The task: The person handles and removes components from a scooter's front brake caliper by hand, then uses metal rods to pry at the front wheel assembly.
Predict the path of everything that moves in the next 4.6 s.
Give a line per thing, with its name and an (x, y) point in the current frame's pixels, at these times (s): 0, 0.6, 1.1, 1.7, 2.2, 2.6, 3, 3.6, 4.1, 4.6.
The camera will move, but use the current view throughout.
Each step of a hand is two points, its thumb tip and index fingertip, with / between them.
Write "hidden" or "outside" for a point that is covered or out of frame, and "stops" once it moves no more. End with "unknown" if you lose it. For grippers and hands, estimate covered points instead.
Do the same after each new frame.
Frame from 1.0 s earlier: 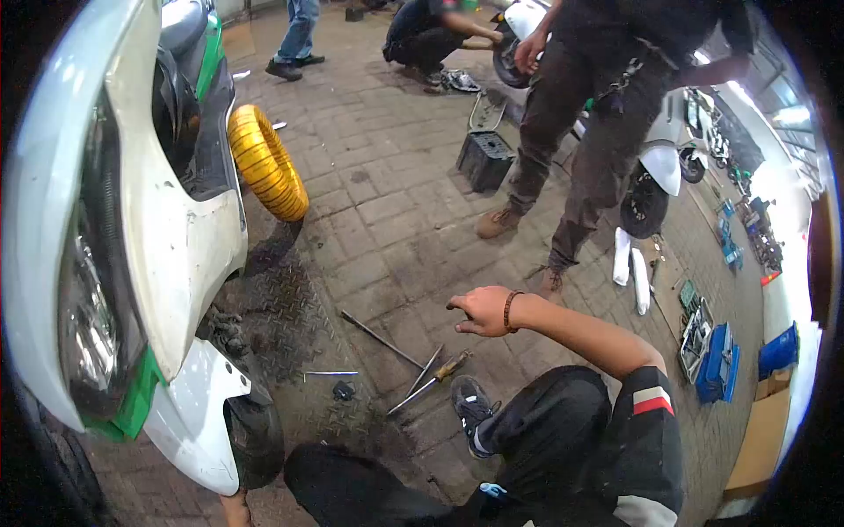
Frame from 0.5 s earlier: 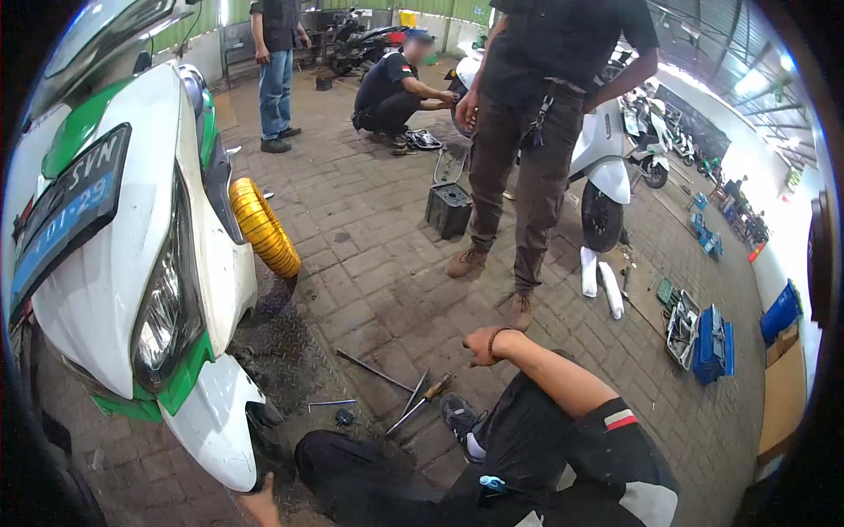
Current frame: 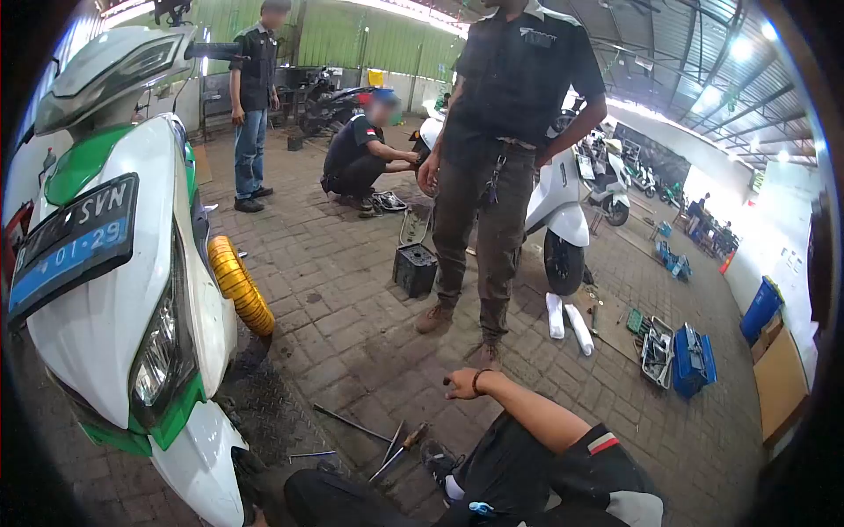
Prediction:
left hand: (256, 506)/(239, 516) (258, 513)/(229, 515) (254, 508)/(227, 510) (241, 521)/(230, 526) outside/(234, 526) outside/(233, 526) outside/(232, 523) (249, 526)/(230, 518) outside/(235, 519) (259, 525)/(234, 522)
right hand: (445, 398)/(448, 384) (437, 403)/(439, 387) (441, 404)/(439, 387) (440, 403)/(439, 386) (438, 407)/(440, 390) (435, 404)/(436, 390) (433, 405)/(433, 389) (431, 408)/(429, 392) (425, 408)/(423, 395) (429, 404)/(428, 386)

